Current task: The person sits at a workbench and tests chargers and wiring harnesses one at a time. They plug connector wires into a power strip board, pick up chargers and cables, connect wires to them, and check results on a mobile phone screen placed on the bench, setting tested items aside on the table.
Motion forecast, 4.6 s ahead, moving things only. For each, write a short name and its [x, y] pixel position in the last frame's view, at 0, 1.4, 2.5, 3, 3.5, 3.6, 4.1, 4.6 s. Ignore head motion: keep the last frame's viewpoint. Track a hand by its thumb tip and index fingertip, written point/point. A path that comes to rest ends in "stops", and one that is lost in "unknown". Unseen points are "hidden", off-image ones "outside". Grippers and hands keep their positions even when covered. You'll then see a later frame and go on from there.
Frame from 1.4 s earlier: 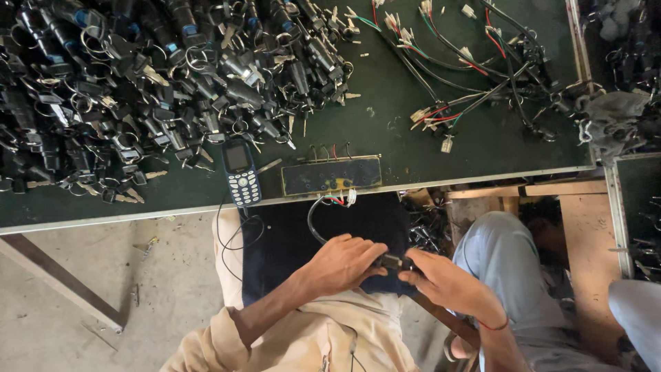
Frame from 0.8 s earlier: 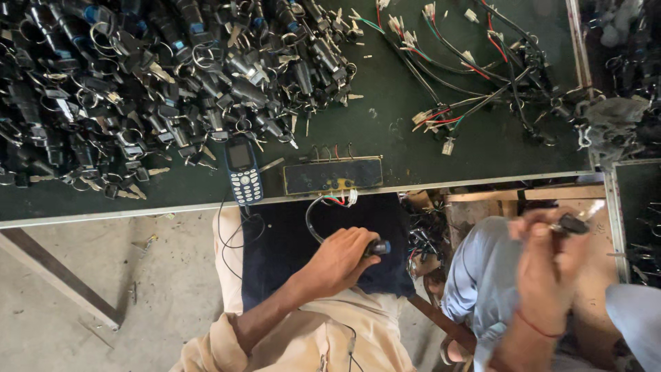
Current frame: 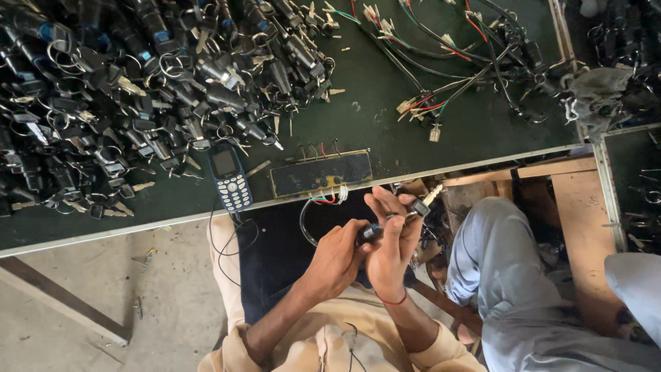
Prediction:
black-headed keys on a ring: [418, 207] [395, 216] hidden hidden hidden hidden hidden hidden
black ignition switch with wire harness: [478, 77] [478, 77] [478, 77] [478, 77] [478, 77] [473, 77] [424, 136] [344, 151]
right hand: [402, 221]/[401, 200] [386, 221]/[365, 215] [467, 203]/[453, 204] [450, 188]/[434, 192] [452, 78]/[463, 86] [451, 74]/[461, 88] [419, 180]/[402, 184] [444, 166]/[453, 148]

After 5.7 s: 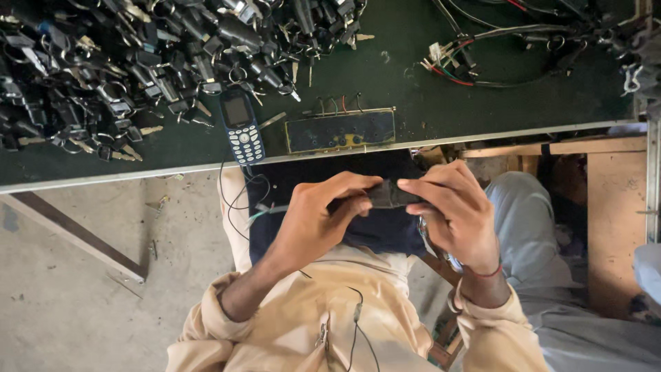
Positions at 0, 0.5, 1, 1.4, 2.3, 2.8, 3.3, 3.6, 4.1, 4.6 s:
black ignition switch with wire harness: [378, 194] [347, 186] [353, 209] [363, 197] [361, 193] [358, 199] [354, 202] [355, 204] [339, 203] [340, 193]
black-headed keys on a ring: [411, 193] [336, 169] [277, 205] [283, 217] hidden hidden hidden hidden hidden hidden
left hand: [369, 202]/[378, 174] [358, 211]/[356, 177] [327, 210]/[288, 228] [341, 227]/[304, 243] [364, 205]/[362, 203] [374, 208]/[372, 195] [352, 196]/[363, 216] [368, 210]/[363, 198] [342, 179]/[342, 183] [341, 178]/[339, 184]
right hand: [411, 202]/[409, 179] [373, 220]/[364, 201] [456, 210]/[440, 197] [458, 203]/[449, 178] [399, 162]/[384, 152] [420, 167]/[394, 158] [378, 190]/[364, 173] [372, 186]/[374, 187] [381, 181]/[375, 168] [379, 169]/[369, 166]

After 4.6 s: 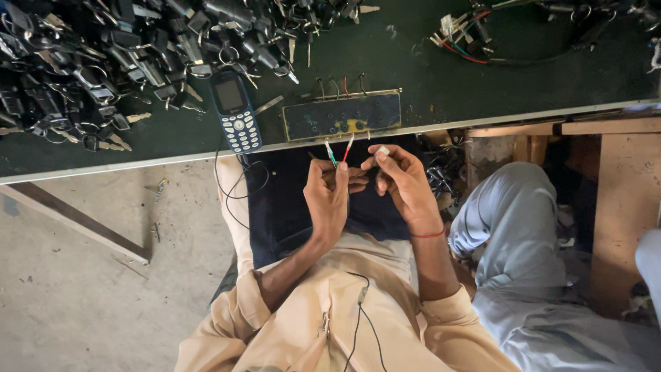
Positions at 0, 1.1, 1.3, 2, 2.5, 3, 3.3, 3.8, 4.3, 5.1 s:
black ignition switch with wire harness: [342, 181] [348, 171] [347, 172] [341, 193] [356, 202] [357, 202] [353, 204] [351, 203] [343, 196] [369, 217]
left hand: [343, 164]/[341, 170] [348, 155]/[345, 159] [348, 155]/[345, 158] [340, 148]/[338, 146] [343, 157]/[338, 165] [344, 157]/[339, 164] [343, 153]/[339, 157] [333, 152]/[331, 159] [331, 145]/[332, 158] [392, 227]/[398, 197]
right hand: [382, 154]/[372, 151] [365, 143]/[360, 154] [367, 147]/[360, 157] [357, 144]/[354, 149] [360, 143]/[355, 144] [360, 143]/[354, 146] [359, 142]/[355, 147] [360, 143]/[354, 142] [344, 185]/[330, 175] [404, 203]/[391, 195]

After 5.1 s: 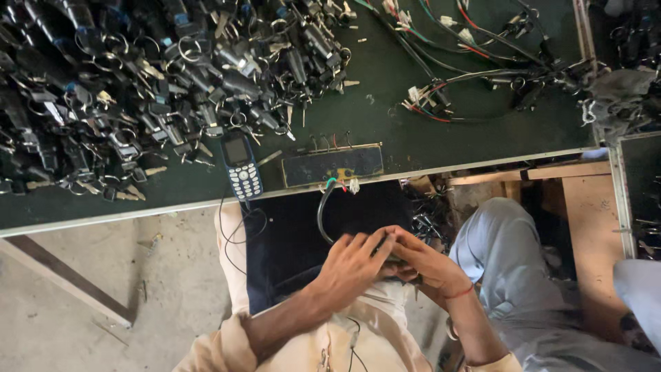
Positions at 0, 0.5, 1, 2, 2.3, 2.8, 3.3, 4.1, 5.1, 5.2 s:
black ignition switch with wire harness: [362, 258] [377, 242] [372, 231] [361, 228] [355, 230] [359, 229] [360, 225] [407, 310] hidden hidden
black-headed keys on a ring: hidden [416, 247] [447, 201] [410, 218] [385, 224] [387, 220] [389, 220] hidden hidden hidden
left hand: [383, 266]/[387, 237] [397, 255]/[391, 237] [383, 236]/[387, 218] [369, 233]/[374, 212] [365, 242]/[369, 214] [379, 239]/[377, 218] [372, 236]/[371, 214] [413, 329]/[436, 304] [256, 190]/[259, 165] [297, 216]/[306, 196]
right hand: [394, 244]/[381, 237] [422, 255]/[413, 239] [444, 210]/[453, 192] [397, 209]/[392, 203] [386, 216]/[382, 198] [389, 230]/[388, 207] [408, 231]/[393, 230] [446, 202]/[435, 220] [477, 110]/[476, 101] [470, 98]/[465, 71]

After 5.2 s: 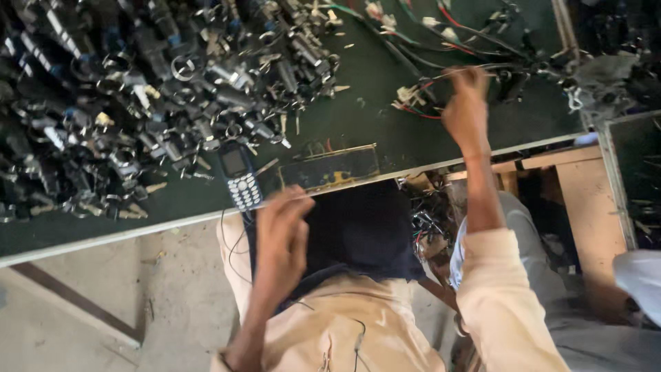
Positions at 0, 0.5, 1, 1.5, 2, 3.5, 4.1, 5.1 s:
black ignition switch with wire harness: [470, 69] [513, 64] [352, 218] [357, 230] [346, 228] [352, 225] [350, 225] [338, 244]
left hand: [298, 222]/[305, 201] [333, 248]/[345, 228] [365, 226]/[365, 196] [359, 230]/[375, 228] [350, 223]/[368, 223] [349, 220]/[362, 235] [347, 216]/[360, 225] [342, 212]/[346, 218]
right hand: [459, 94]/[451, 68] [619, 36]/[627, 25] [379, 202]/[381, 182] [379, 204]/[363, 191] [397, 188]/[389, 184] [386, 189]/[378, 194] [362, 206]/[371, 197] [363, 203]/[356, 196]

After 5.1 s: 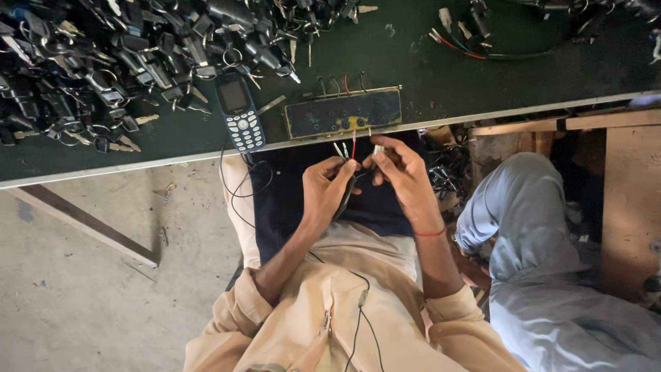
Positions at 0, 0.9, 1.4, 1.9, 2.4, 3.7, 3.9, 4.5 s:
black ignition switch with wire harness: [346, 196] [346, 192] [344, 193] [346, 191] [342, 184] [347, 186] stops
left hand: [353, 162]/[358, 169] [348, 152]/[353, 161] [348, 152]/[353, 163] [346, 152]/[350, 163] [345, 146]/[352, 154] [347, 149]/[346, 162] stops
right hand: [378, 155]/[371, 146] [368, 139]/[363, 146] [371, 144]/[364, 149] [370, 135]/[364, 143] stops

